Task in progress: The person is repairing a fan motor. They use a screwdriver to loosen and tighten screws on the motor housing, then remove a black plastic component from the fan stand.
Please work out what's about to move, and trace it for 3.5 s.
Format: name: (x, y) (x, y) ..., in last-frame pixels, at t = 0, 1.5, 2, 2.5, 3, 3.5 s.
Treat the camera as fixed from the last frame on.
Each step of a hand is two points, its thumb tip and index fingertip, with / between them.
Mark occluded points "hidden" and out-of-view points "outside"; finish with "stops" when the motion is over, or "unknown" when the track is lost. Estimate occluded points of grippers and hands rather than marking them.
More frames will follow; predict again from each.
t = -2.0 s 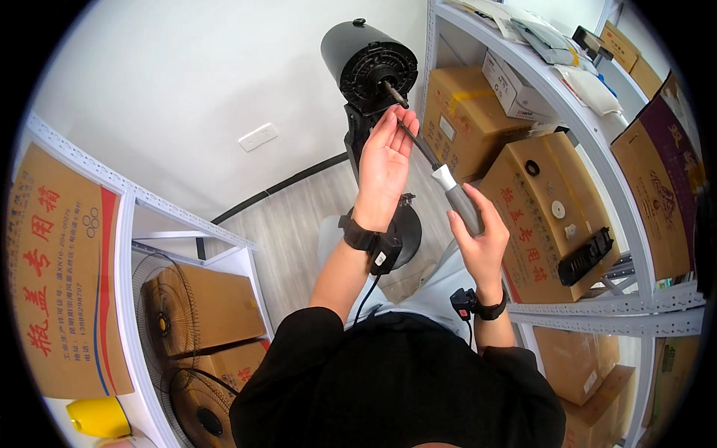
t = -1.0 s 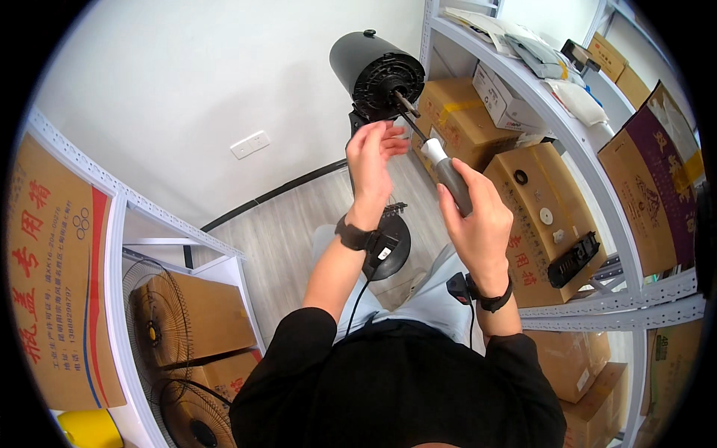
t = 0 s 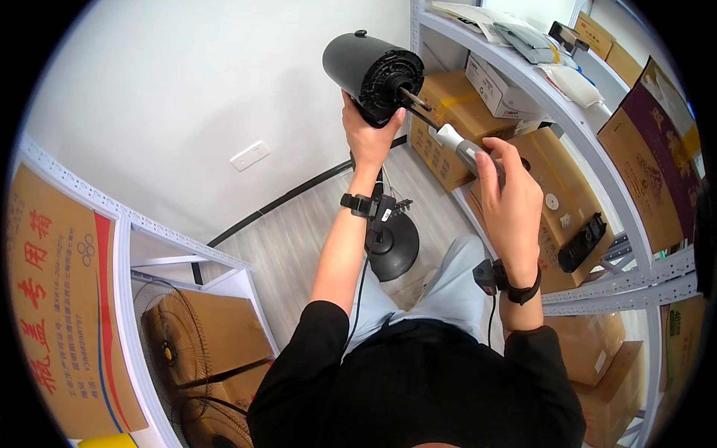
left hand: (404, 113)/(349, 84) (407, 114)/(348, 86) (403, 113)/(345, 87) (404, 117)/(339, 92) (400, 127)/(327, 86) (313, 73)/(341, 63)

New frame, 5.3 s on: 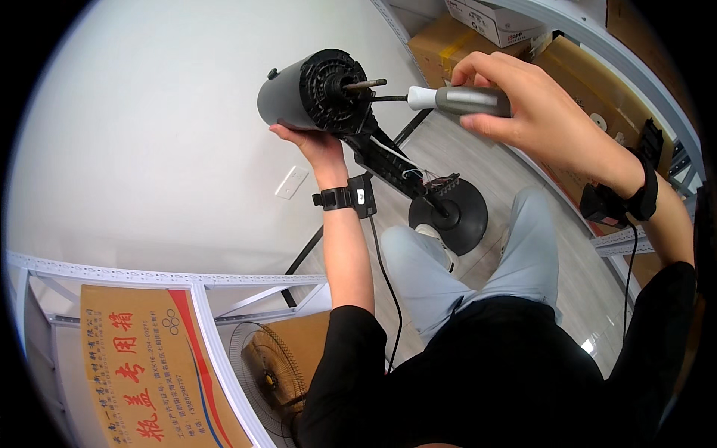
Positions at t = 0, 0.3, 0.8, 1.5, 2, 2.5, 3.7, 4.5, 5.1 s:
right hand: (463, 111)/(462, 81) (467, 111)/(469, 84) (467, 111)/(471, 73) (462, 109)/(470, 97) (461, 96)/(472, 98) (455, 103)/(468, 100) (451, 108)/(463, 100) (467, 116)/(447, 85) (460, 123)/(453, 92)

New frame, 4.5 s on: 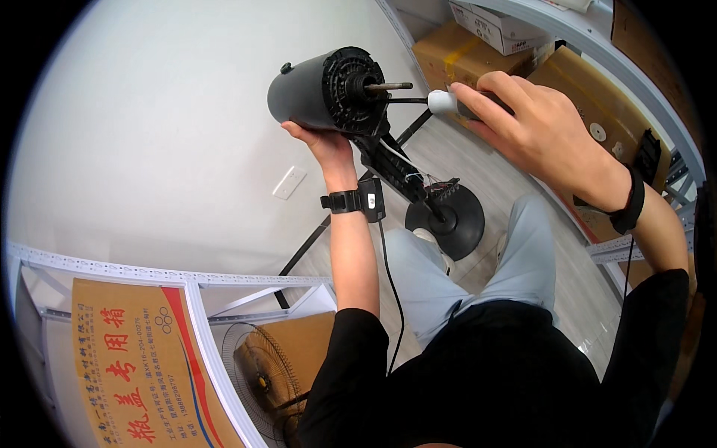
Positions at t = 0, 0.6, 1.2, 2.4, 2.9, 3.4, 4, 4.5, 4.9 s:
screwdriver with gray and white handle: (445, 103) (448, 109) (486, 103) hidden (501, 79) (497, 85) (488, 170) (476, 180) (481, 173)
small metal screw: hidden hidden hidden hidden (488, 66) (465, 65) (423, 154) (399, 165) (404, 166)
right hand: (482, 122)/(467, 90) (476, 128)/(472, 98) (513, 114)/(511, 89) unknown

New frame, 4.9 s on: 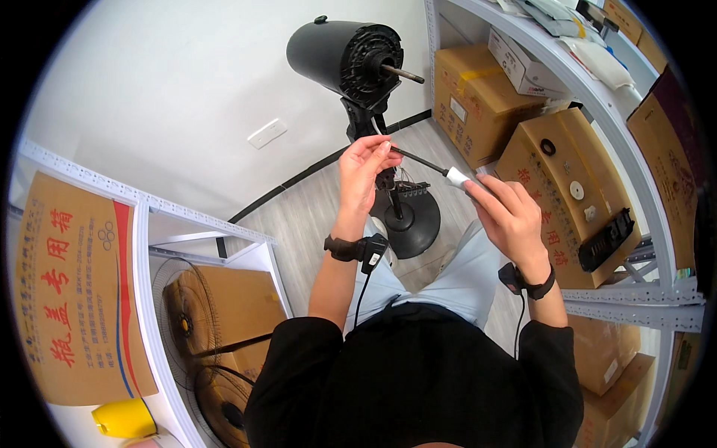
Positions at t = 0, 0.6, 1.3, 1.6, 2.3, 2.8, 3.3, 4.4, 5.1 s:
screwdriver with gray and white handle: (458, 177) (451, 132) (441, 122) (439, 115) (434, 117) (435, 113) (427, 112) (425, 109) (424, 106)
small metal screw: (389, 147) (366, 80) (363, 77) (361, 76) (359, 78) (360, 76) hidden hidden hidden
left hand: (385, 143)/(387, 137) (361, 96)/(309, 66) (389, 84)/(352, 27) (393, 83)/(353, 28) (394, 83)/(354, 29) (393, 80)/(359, 33) (376, 87)/(372, 81) (384, 91)/(383, 78) (385, 92)/(384, 80)
right hand: (482, 202)/(473, 182) (475, 166)/(476, 139) (469, 157)/(465, 128) (477, 152)/(464, 120) (461, 157)/(463, 120) (465, 149)/(482, 120) (457, 161)/(469, 114) (454, 153)/(460, 110) (459, 156)/(466, 117)

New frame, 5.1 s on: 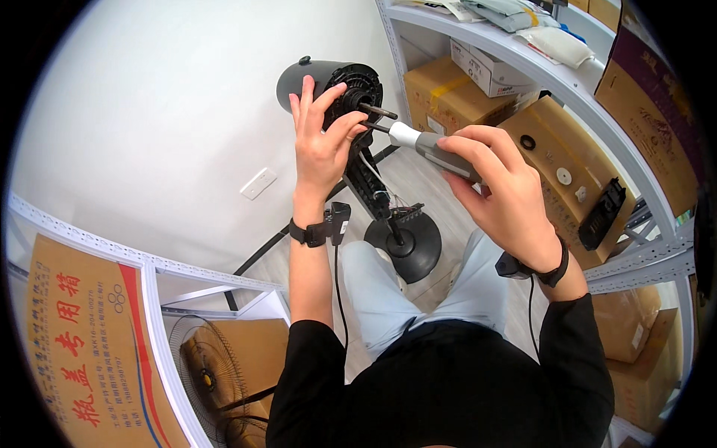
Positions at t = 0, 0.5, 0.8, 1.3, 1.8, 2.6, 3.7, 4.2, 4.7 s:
screwdriver with gray and white handle: (407, 137) (404, 138) (404, 141) (406, 142) (453, 132) (498, 123) (492, 128) (464, 178) (460, 185)
small metal screw: hidden hidden hidden hidden hidden hidden (445, 103) (379, 168) (368, 174)
left hand: (367, 128)/(364, 116) (364, 126)/(363, 119) (365, 128)/(363, 119) (366, 129)/(364, 121) (358, 121)/(353, 96) (348, 127)/(310, 97) (359, 148)/(321, 128) (380, 173)/(369, 151) (362, 176)/(364, 168)
right hand: (447, 175)/(447, 139) (444, 180)/(443, 151) (446, 180)/(452, 147) (438, 177)/(446, 143) (488, 166)/(499, 134) (507, 123)/(502, 129) (518, 137)/(507, 134) (502, 177)/(481, 173) (498, 186)/(481, 179)

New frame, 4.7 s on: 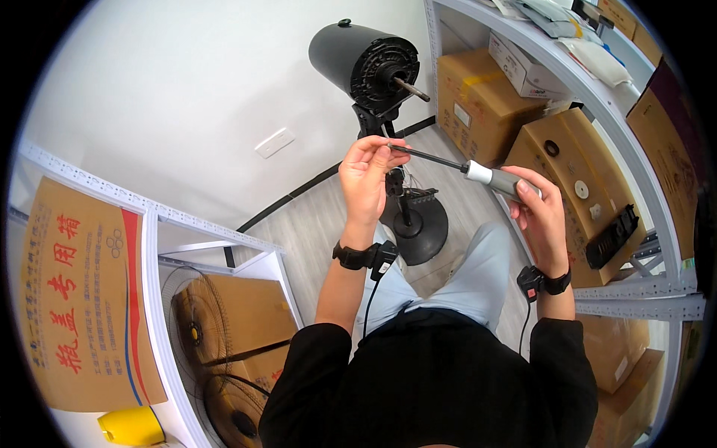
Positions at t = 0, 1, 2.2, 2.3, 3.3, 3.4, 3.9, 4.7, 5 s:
screwdriver with gray and white handle: (481, 174) (503, 150) (464, 115) (464, 115) (472, 112) (472, 105) (473, 104) (469, 112) (474, 109)
small metal screw: (389, 146) (434, 92) hidden hidden hidden hidden hidden hidden hidden
left hand: (382, 146)/(386, 139) (349, 103)/(337, 84) (374, 50)/(377, 37) stops
right hand: (518, 182)/(502, 172) (519, 184)/(529, 162) (485, 157)/(500, 126) (484, 158)/(499, 126) (498, 139)/(517, 113) (502, 136)/(519, 114) (502, 139)/(520, 119) (497, 147)/(512, 121) (501, 139)/(515, 113)

